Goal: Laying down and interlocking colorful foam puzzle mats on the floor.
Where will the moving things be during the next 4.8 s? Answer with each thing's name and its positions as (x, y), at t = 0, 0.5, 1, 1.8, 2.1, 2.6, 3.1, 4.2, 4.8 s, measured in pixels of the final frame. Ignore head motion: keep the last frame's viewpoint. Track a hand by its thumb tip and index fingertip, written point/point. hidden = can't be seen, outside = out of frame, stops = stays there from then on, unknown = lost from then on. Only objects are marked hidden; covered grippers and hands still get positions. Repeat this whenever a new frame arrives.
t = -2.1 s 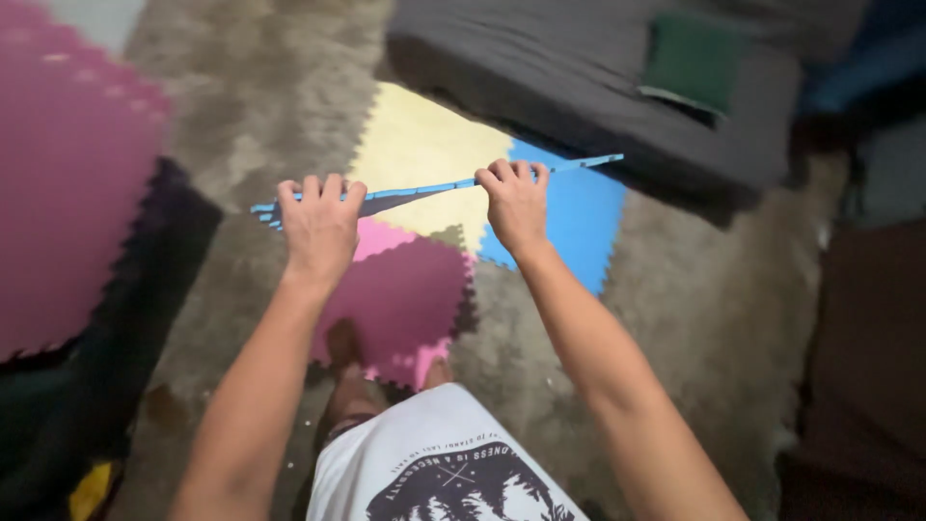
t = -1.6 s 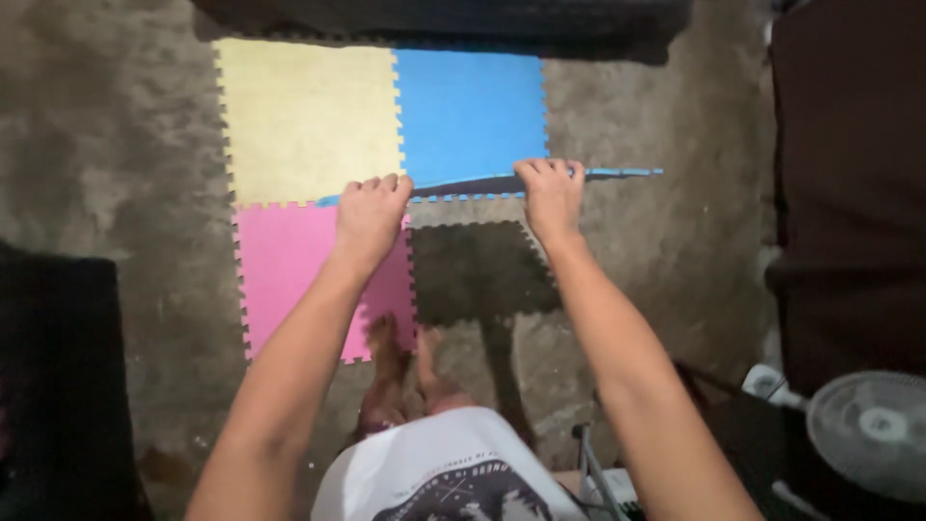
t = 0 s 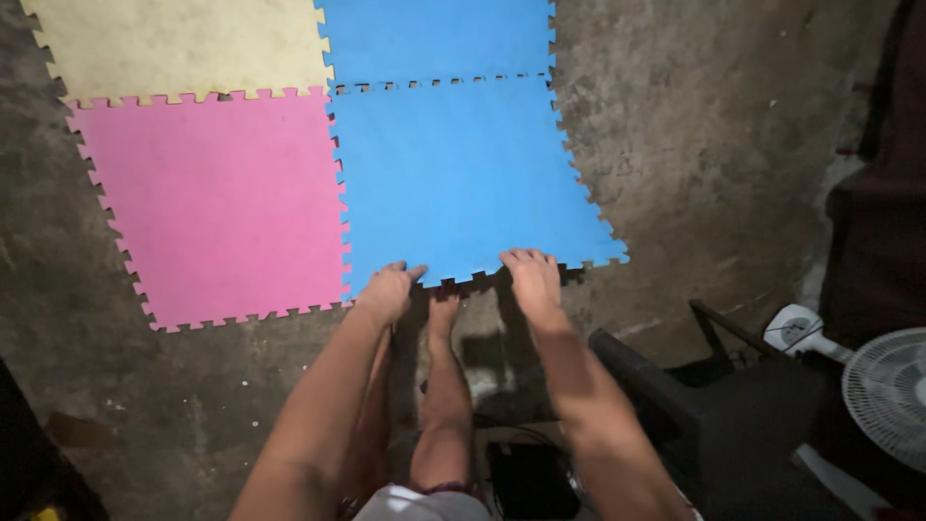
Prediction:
left hand: (401, 292)/(424, 266) (392, 298)/(415, 275) (411, 284)/(431, 262) (414, 279)/(418, 238) (414, 279)/(416, 235) (403, 254)/(400, 197) (353, 273)/(350, 218) (369, 194)/(370, 153) (359, 180)/(340, 125)
right hand: (519, 271)/(502, 254) (502, 275)/(490, 262) (512, 271)/(503, 260) (484, 277)/(479, 248) (473, 271)/(468, 242) (440, 251)/(434, 208) (407, 278)/(402, 241) (412, 175)/(411, 145) (356, 151)/(362, 102)

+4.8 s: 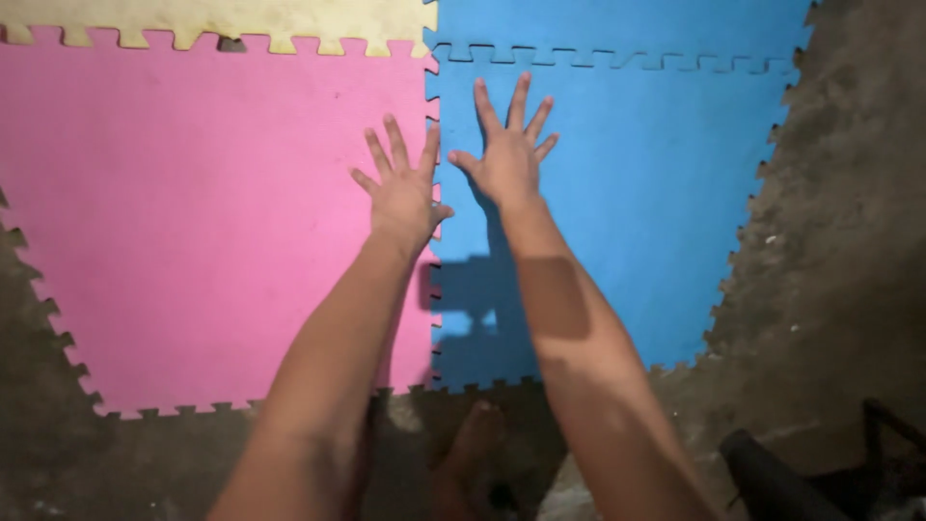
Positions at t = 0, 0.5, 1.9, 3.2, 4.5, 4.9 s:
left hand: (451, 215)/(434, 119) (441, 186)/(429, 122) (362, 415)/(365, 363) unknown
right hand: (448, 162)/(476, 79) (434, 160)/(446, 95) (409, 382)/(422, 322) unknown

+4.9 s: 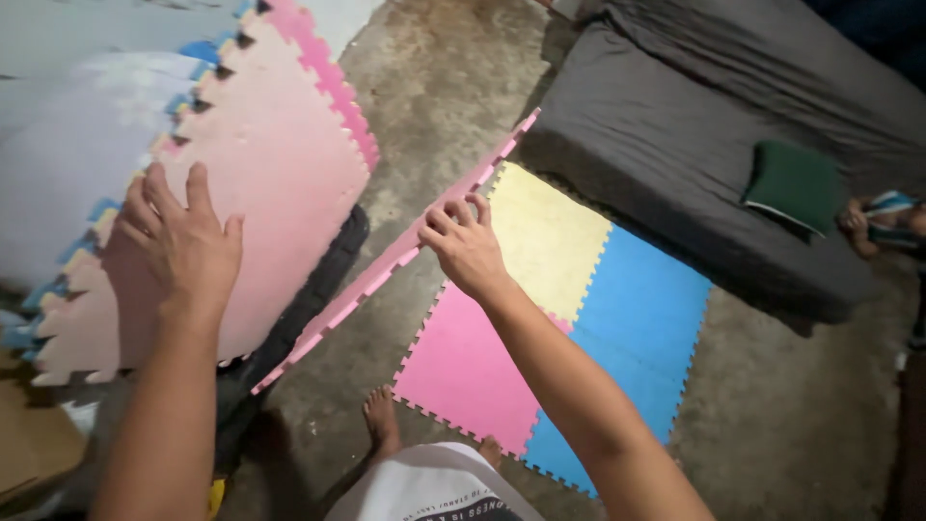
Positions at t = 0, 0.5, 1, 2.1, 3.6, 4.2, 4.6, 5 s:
bright pink foam puzzle mat: (405, 253) (552, 299) (733, 402) outside (844, 520) outside outside (842, 517)
left hand: (238, 222)/(197, 181) (484, 271)/(476, 244) (741, 395)/(768, 384) outside outside outside outside outside
right hand: (436, 237)/(425, 233) (583, 310)/(577, 305) (735, 436)/(741, 430) outside outside outside outside outside

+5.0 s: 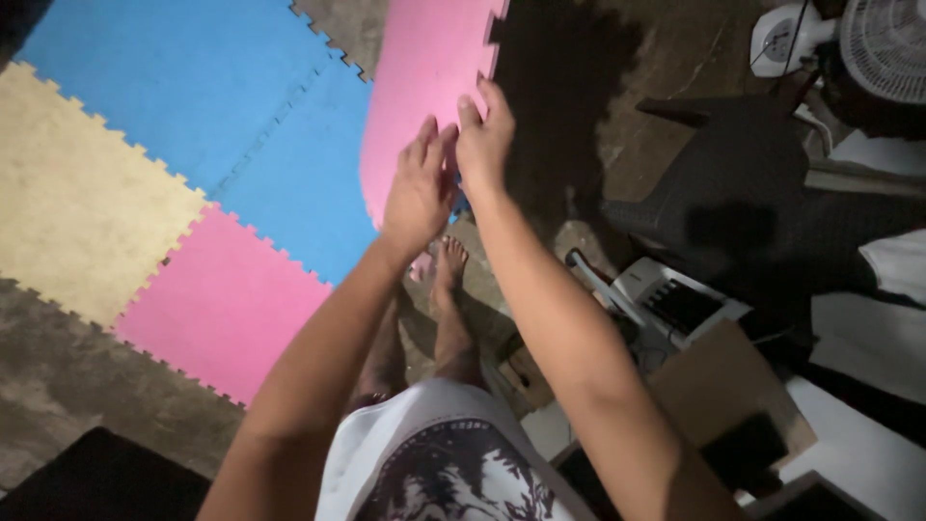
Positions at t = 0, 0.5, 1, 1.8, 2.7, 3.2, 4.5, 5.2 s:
bright pink foam puzzle mat: (427, 87) (442, 56) (487, 89) (502, 117) (505, 115) (507, 126) (483, 110) (483, 110)
left hand: (452, 186)/(450, 126) (474, 125)/(476, 78) (449, 140)/(450, 102) (441, 140)/(442, 114) (428, 147)/(428, 121) (431, 144)/(429, 122) (438, 154)/(440, 121) (418, 109)/(395, 88)
right hand: (468, 95)/(478, 77) (503, 58)/(516, 42) (548, 101)/(563, 99) (579, 135)/(573, 131) (573, 125)/(585, 119) (570, 132)/(586, 125) (447, 159)/(461, 132) (421, 142)/(429, 109)

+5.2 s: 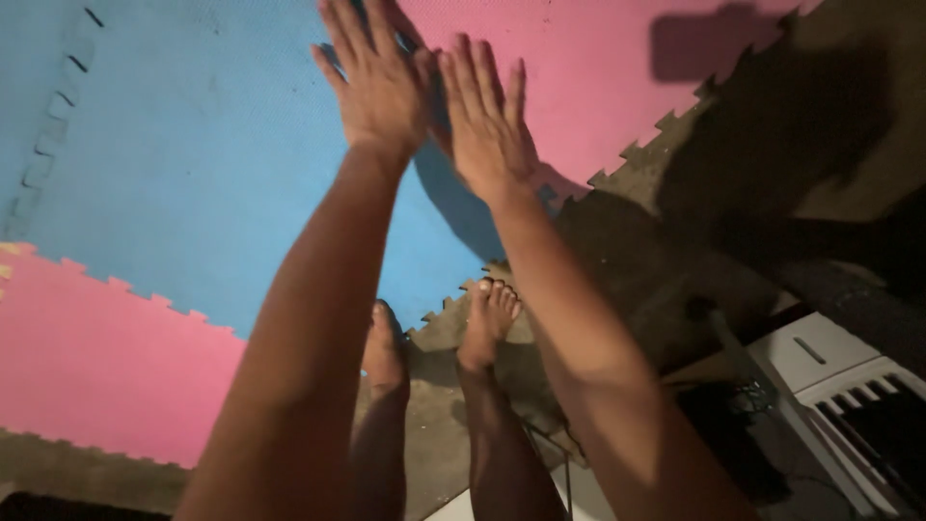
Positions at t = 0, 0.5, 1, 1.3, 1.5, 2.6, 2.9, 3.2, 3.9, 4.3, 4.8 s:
right hand: (430, 122)/(447, 49) (416, 116)/(422, 44) (406, 390)/(407, 314) unknown

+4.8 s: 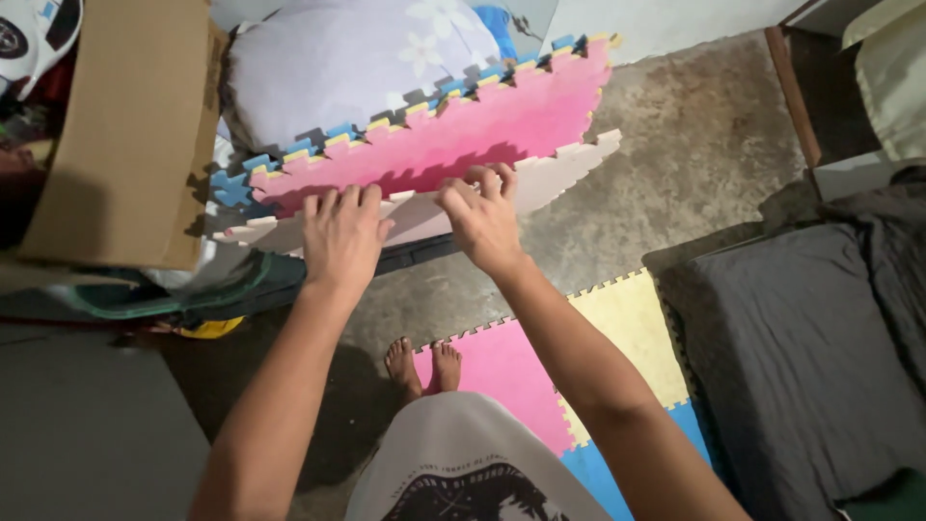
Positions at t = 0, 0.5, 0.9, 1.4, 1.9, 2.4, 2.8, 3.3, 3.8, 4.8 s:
pale pink foam puzzle mat: (420, 214) (449, 231) (508, 251) (524, 297) (533, 327) (591, 391) (661, 503) outside outside outside
left hand: (388, 226)/(373, 199) (436, 245)/(419, 204) (418, 179)/(400, 138) (378, 168)/(372, 135) (356, 161)/(359, 100) (460, 240)/(475, 203) (583, 396)/(604, 374) outside outside outside
right hand: (447, 202)/(441, 195) (497, 229)/(481, 215) (543, 262)/(534, 251) (565, 316)/(561, 305) (584, 359)/(583, 349) (646, 449)/(655, 447) outside outside outside outside

